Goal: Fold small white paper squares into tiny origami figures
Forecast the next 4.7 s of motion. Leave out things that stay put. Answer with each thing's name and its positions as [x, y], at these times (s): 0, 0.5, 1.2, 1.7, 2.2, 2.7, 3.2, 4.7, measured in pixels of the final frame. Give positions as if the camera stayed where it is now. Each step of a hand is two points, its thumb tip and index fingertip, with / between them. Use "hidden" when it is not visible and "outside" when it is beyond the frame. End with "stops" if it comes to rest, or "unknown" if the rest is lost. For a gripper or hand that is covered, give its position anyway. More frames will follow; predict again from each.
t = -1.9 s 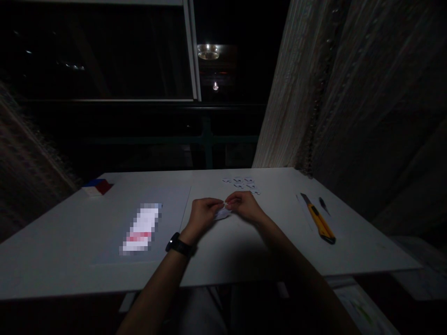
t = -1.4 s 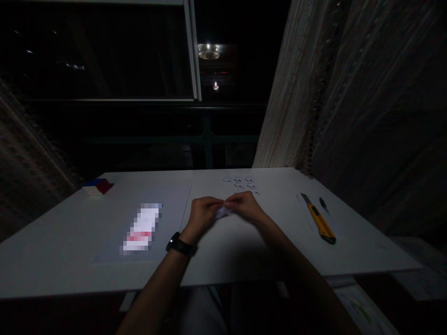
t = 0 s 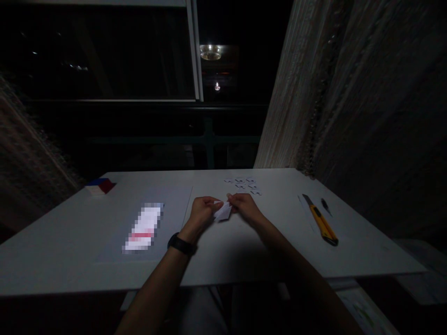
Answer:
small folded white paper: [223, 211] [223, 210] [224, 203] [224, 204] [228, 210] [231, 212] [226, 210] [223, 198]
left hand: [225, 204]/[222, 204] [223, 202]/[220, 203] [226, 201]/[225, 203] [224, 202]/[220, 201] [227, 205]/[223, 206] [230, 208]/[225, 209] [226, 204]/[223, 205] [222, 200]/[222, 195]
right hand: [227, 197]/[229, 207] [230, 194]/[225, 201] [227, 197]/[232, 200] [225, 201]/[227, 198] [225, 203]/[228, 203] [227, 199]/[229, 203] [224, 203]/[229, 206] [227, 200]/[222, 195]

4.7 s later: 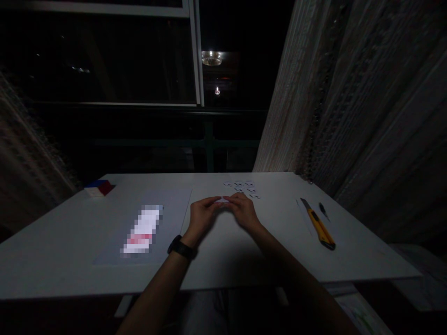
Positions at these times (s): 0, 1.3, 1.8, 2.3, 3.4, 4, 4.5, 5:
small folded white paper: [223, 202] [226, 208] [227, 206] [233, 213] [223, 216] [219, 210] stops
left hand: [222, 203]/[221, 198] [229, 209]/[229, 214] [226, 207]/[225, 215] [230, 211]/[227, 221] [223, 205]/[220, 212] [221, 202]/[218, 204] [225, 208]/[221, 208] [223, 207]/[221, 210]
right hand: [226, 203]/[222, 198] [226, 203]/[231, 209] [228, 204]/[232, 206] [233, 201]/[236, 204] [220, 214]/[224, 216] [218, 213]/[221, 213] [222, 211]/[223, 212] [222, 213]/[227, 215]

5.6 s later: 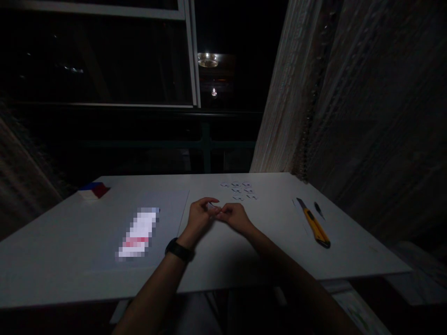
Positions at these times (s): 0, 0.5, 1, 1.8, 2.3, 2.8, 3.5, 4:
small folded white paper: [213, 207] [215, 203] [219, 204] [218, 204] [221, 207] [216, 211] [213, 214] [215, 218]
left hand: [220, 209]/[218, 201] [222, 206]/[217, 195] [216, 202]/[215, 203] [217, 202]/[216, 201] [215, 199]/[218, 206] [215, 203]/[213, 203] [215, 205]/[216, 203] [220, 209]/[219, 208]
right hand: [217, 216]/[221, 217] [220, 210]/[224, 213] [224, 207]/[223, 205] [223, 203]/[221, 200] [225, 204]/[226, 196] [221, 212]/[220, 203] [223, 213]/[220, 208] [221, 218]/[218, 212]

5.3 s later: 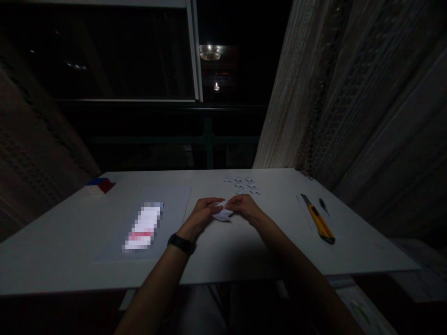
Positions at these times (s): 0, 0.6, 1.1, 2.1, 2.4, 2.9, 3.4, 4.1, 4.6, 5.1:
left hand: [225, 208]/[224, 201] [226, 208]/[224, 200] [224, 202]/[224, 202] [225, 205]/[226, 207] [226, 206]/[227, 206] [225, 206]/[227, 208] [226, 205]/[228, 206] [227, 204]/[226, 210] stops

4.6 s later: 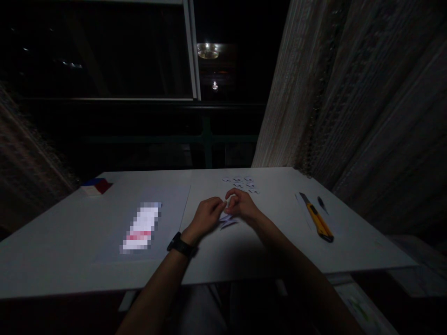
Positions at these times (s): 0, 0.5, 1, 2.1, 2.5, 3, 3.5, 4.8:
left hand: [226, 204]/[223, 213] [226, 205]/[224, 213] [228, 208]/[229, 205] [224, 206]/[223, 212] [225, 207]/[224, 214] [221, 200]/[223, 210] [225, 205]/[224, 212] [220, 200]/[217, 208]
right hand: [225, 212]/[227, 200] [225, 213]/[227, 200] [229, 206]/[231, 195] [223, 215]/[223, 202] [225, 212]/[226, 201] [226, 211]/[228, 200] [226, 210]/[229, 200] [221, 216]/[219, 206]

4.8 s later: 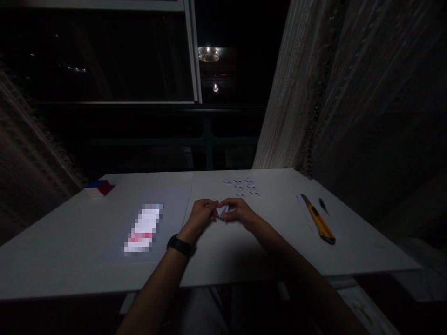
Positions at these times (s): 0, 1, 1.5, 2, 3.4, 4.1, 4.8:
small folded white paper: [223, 210] [221, 210] [223, 210] [222, 209] [223, 209] [228, 208] [229, 201]
left hand: [220, 202]/[218, 210] [219, 199]/[217, 207] [219, 199]/[216, 206] [221, 200]/[219, 207] [221, 202]/[220, 207] [225, 202]/[224, 198] [224, 203]/[224, 194]
right hand: [222, 217]/[219, 208] [220, 211]/[216, 205] [220, 217]/[217, 205] [221, 216]/[218, 208] [220, 217]/[221, 212] [223, 206]/[223, 205] [224, 202]/[227, 198]

